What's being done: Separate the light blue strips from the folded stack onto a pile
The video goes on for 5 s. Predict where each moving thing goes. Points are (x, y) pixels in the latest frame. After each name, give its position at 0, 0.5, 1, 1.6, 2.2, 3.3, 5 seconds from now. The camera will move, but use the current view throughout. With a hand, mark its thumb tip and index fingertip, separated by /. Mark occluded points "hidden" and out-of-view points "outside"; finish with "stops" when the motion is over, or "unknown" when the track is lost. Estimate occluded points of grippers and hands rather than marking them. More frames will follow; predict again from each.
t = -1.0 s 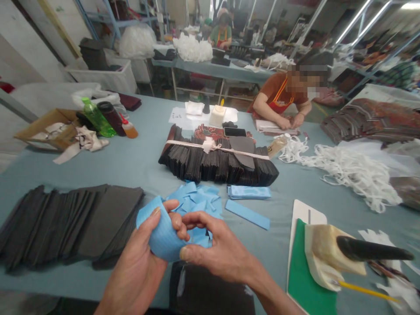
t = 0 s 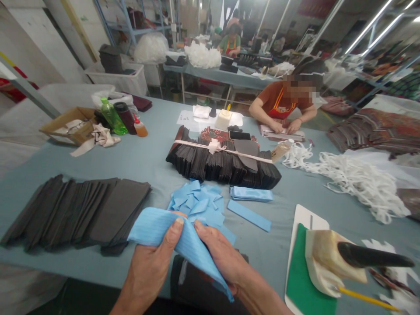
folded stack of light blue strips: (177, 234) (171, 225) (180, 231) (174, 224) (177, 221) (190, 225) hidden
left hand: (178, 218)/(181, 218) (190, 213)/(181, 221) (185, 210)/(182, 220) (185, 209)/(183, 219) (190, 209)/(185, 215) unknown
right hand: (192, 219)/(197, 249) (186, 234)/(190, 240) (190, 221)/(196, 243) (185, 225)/(194, 241) (193, 219)/(203, 237) (200, 214)/(199, 241) unknown

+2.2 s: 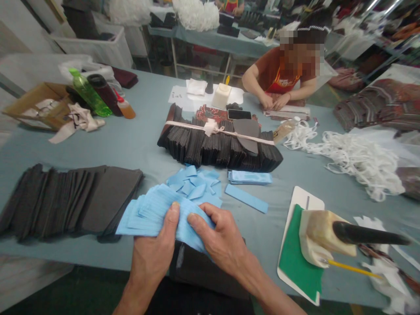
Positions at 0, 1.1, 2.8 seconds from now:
folded stack of light blue strips: (165, 216) (180, 220) hidden
right hand: (184, 214)/(197, 231) (191, 209)/(193, 235) unknown

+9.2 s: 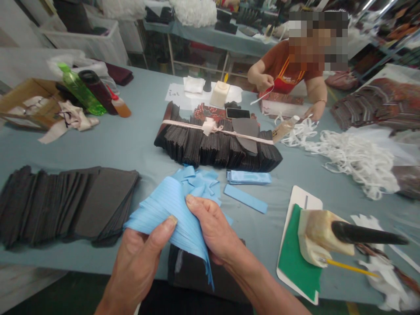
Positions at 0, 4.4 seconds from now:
right hand: (184, 192)/(193, 220) (227, 159)/(226, 167)

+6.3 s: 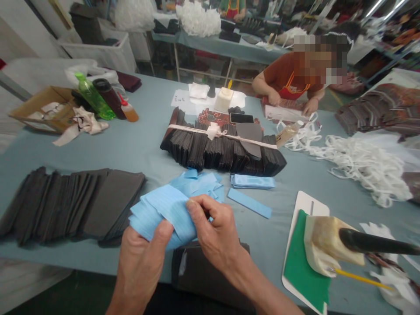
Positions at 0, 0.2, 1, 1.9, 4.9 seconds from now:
folded stack of light blue strips: (164, 214) (161, 213) hidden (173, 224) (176, 205)
right hand: (184, 203)/(183, 219) (176, 215)/(181, 226) (232, 168)/(228, 174) (184, 201)/(191, 223) (190, 196)/(188, 205)

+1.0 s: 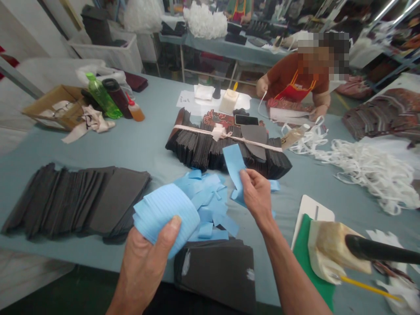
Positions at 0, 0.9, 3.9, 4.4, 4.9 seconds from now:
folded stack of light blue strips: hidden (181, 223) (184, 204) stops
right hand: (238, 170)/(233, 176) (194, 200)/(198, 223) (198, 196)/(195, 205) (198, 194)/(195, 207) (195, 194)/(192, 199)

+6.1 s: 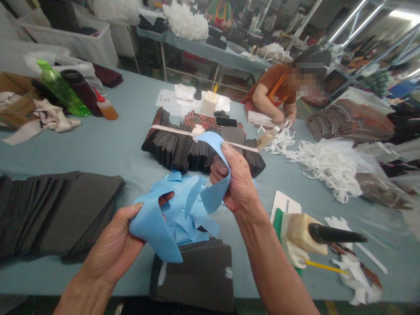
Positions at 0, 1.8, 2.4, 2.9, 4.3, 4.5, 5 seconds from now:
folded stack of light blue strips: (152, 223) (199, 217) (170, 199) (157, 162) (150, 159) (128, 153) (158, 180)
small bunch of light blue strips: (218, 166) (246, 147) (264, 133) hidden hidden hidden hidden
light blue strip: hidden hidden hidden hidden (176, 186) (189, 184) hidden
left hand: (152, 202)/(161, 197) (214, 191)/(202, 190) (166, 181)/(173, 177) (165, 155)/(167, 150) (146, 126)/(165, 125) (122, 129)/(139, 122) (164, 184)/(169, 177)
right hand: (218, 141)/(219, 158) (248, 124)/(232, 142) (261, 95)/(246, 107) (167, 154)/(172, 166) (173, 178)/(178, 186) (189, 193)/(191, 197) (156, 179)/(177, 190)

